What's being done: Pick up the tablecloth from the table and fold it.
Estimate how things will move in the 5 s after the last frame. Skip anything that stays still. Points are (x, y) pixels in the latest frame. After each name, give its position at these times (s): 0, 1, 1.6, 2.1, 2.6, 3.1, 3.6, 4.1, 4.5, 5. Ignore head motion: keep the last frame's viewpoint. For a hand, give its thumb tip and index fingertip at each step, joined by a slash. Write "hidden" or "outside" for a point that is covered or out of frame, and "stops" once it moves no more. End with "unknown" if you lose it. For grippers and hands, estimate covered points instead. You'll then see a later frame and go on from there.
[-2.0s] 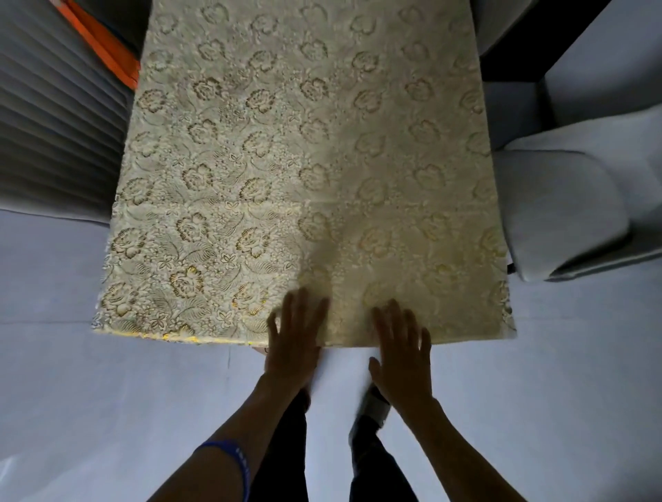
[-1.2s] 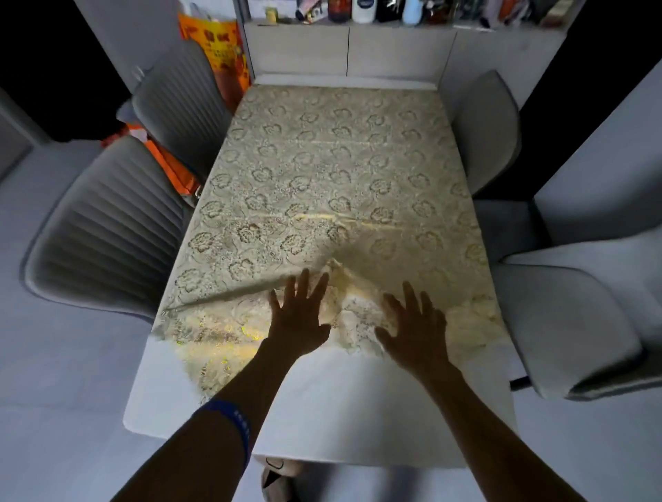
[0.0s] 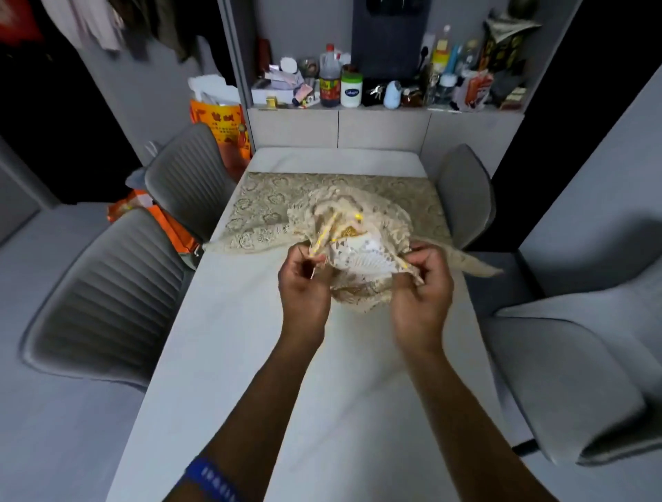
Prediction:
gold floral lace tablecloth: (352, 228) (343, 269) (339, 270) (340, 299) (347, 270) (329, 324) (345, 333) (346, 320) (348, 313) (332, 294)
left hand: (332, 269)/(325, 269) (315, 317)/(292, 285) (327, 291)/(344, 292) (337, 303)/(310, 270) (343, 195)/(347, 184) (258, 341)/(263, 333) (290, 309)/(288, 299) (311, 292)/(293, 274) (357, 273)/(350, 268) (293, 204)/(272, 187)
right hand: (396, 280)/(400, 269) (385, 315)/(424, 293) (369, 289)/(357, 279) (354, 304)/(384, 283) (361, 187)/(360, 168) (401, 317)/(415, 296) (402, 323)/(418, 308) (399, 284)/(396, 283) (391, 273)/(389, 269) (403, 225)/(416, 213)

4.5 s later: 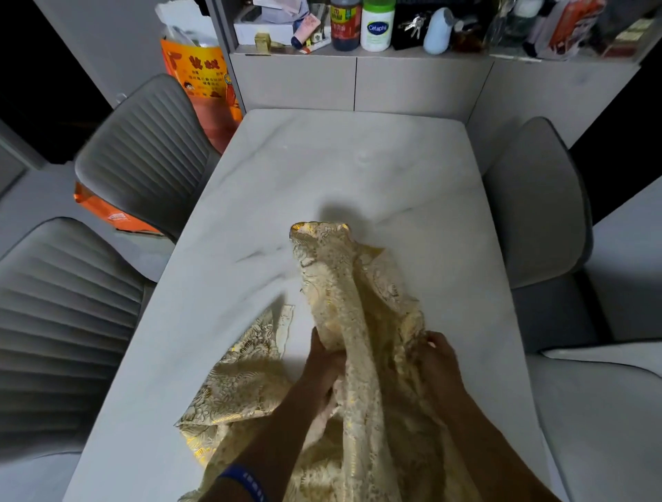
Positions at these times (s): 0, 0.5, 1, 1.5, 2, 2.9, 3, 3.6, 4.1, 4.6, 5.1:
gold floral lace tablecloth: (346, 383) (325, 361) (325, 358) (327, 362) (328, 346) (305, 447) (304, 450) (317, 418) (338, 374) (336, 380) (334, 386)
left hand: (360, 351)/(352, 331) (262, 241)/(231, 212) outside/(299, 431) (232, 429)/(237, 442) (284, 498)/(306, 435) outside outside outside/(268, 455) (244, 492)/(269, 426) outside/(295, 486) outside/(256, 461)
right hand: (413, 342)/(411, 333) (440, 278)/(463, 255) (306, 488)/(319, 441) (379, 433)/(372, 430) outside/(349, 475) outside outside outside/(353, 482) (396, 480)/(388, 451) (373, 476)/(361, 463) outside/(323, 443)

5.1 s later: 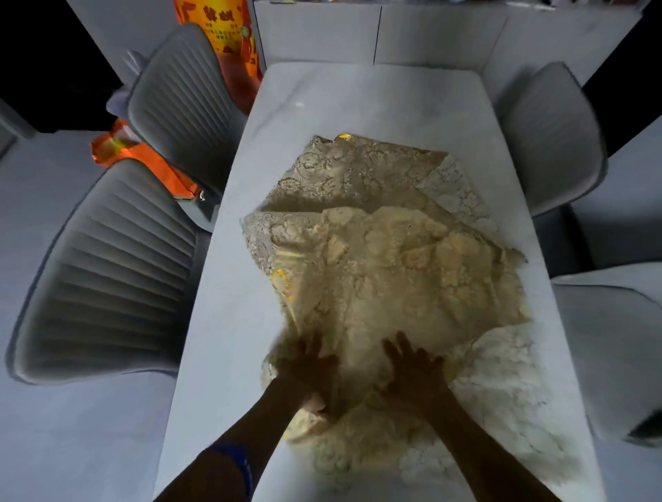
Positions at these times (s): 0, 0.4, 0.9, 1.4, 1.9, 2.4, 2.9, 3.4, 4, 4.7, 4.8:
gold floral lace tablecloth: (388, 300) (385, 303) (385, 303) (385, 303) (385, 303) (385, 303) (355, 287) (364, 259) (358, 259) (350, 241) (350, 233)
left hand: (327, 400)/(337, 352) (346, 335)/(354, 295) (460, 357)/(445, 296) (565, 400)/(547, 325) (571, 313)/(555, 252) (500, 250)/(482, 201) (423, 208)/(408, 190) (441, 190)/(413, 171) (350, 177)/(337, 170) (316, 140)/(316, 141) (300, 123)/(300, 126)
right hand: (380, 383)/(388, 339) (383, 342)/(398, 296) (539, 346)/(547, 290) outside (594, 293)/(587, 226) (517, 240)/(503, 199) (464, 194)/(441, 196) (458, 150)/(433, 142) (399, 166)/(389, 148) (395, 175)/(384, 156) (395, 175)/(384, 158)

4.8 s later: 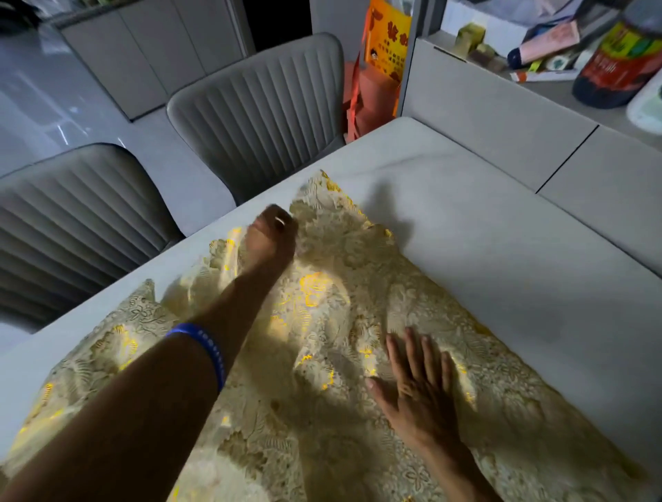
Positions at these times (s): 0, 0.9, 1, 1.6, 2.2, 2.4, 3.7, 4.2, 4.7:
gold floral lace tablecloth: (284, 378) (285, 400) (285, 400) (285, 400) (302, 437) (308, 450) outside outside (256, 490)
left hand: (293, 221)/(292, 223) (250, 449)/(250, 390) (206, 497)/(207, 428) outside outside outside unknown
right hand: (370, 381)/(391, 338) (264, 501)/(292, 446) outside/(258, 477) outside outside outside unknown

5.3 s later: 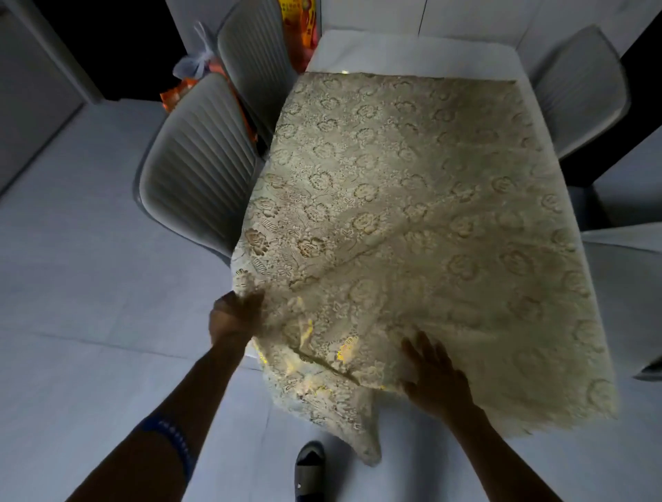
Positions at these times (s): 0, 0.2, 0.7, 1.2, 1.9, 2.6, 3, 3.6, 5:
gold floral lace tablecloth: (414, 223) (406, 229) (395, 211) (391, 197) (415, 160) (411, 148) (414, 154) (412, 193) (483, 283)
left hand: (252, 293)/(243, 304) (246, 309)/(228, 289) (312, 310)/(311, 287) (373, 228)/(357, 203) (406, 185)/(389, 162) (406, 169)/(390, 150) (412, 202)/(396, 180) (385, 330)/(378, 307) (489, 444)/(492, 375)
right hand: (399, 377)/(403, 334) (399, 373)/(403, 334) (411, 343)/(408, 323) (414, 214)/(421, 192) (446, 168)/(454, 155) (445, 159)/(456, 144) (434, 184)/(444, 168) (443, 327)/(459, 309) (565, 452)/(564, 439)

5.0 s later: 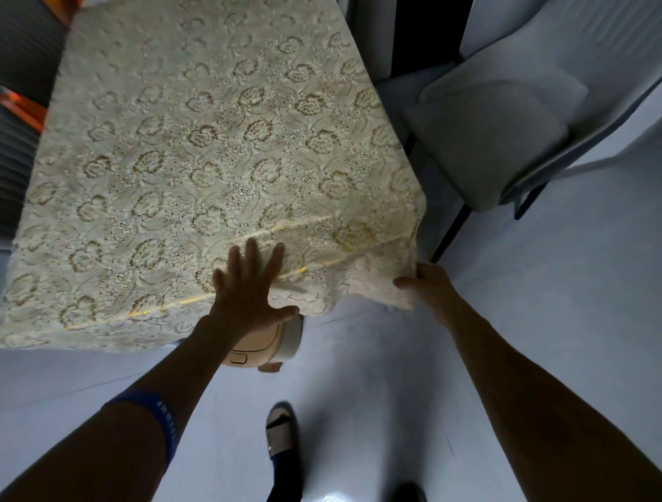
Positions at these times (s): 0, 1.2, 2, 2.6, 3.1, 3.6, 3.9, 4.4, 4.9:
gold floral lace tablecloth: (228, 150) (131, 68) (154, 87) (123, 94) (80, 73) (131, 70) (163, 82) (124, 93) (81, 85)
left hand: (298, 309)/(277, 242) (192, 108)/(193, 85) (104, 266)/(95, 258) (66, 277)/(65, 277) outside (20, 178)/(23, 149) (108, 228)/(113, 210) (5, 272)/outside outside
right hand: (394, 288)/(401, 278) (379, 103)/(381, 111) (201, 178)/(178, 166) (231, 167)/(235, 163) (273, 173)/(272, 168) (261, 97)/(261, 85) (210, 178)/(204, 166) (136, 187)/(119, 164) (117, 143)/(123, 143)

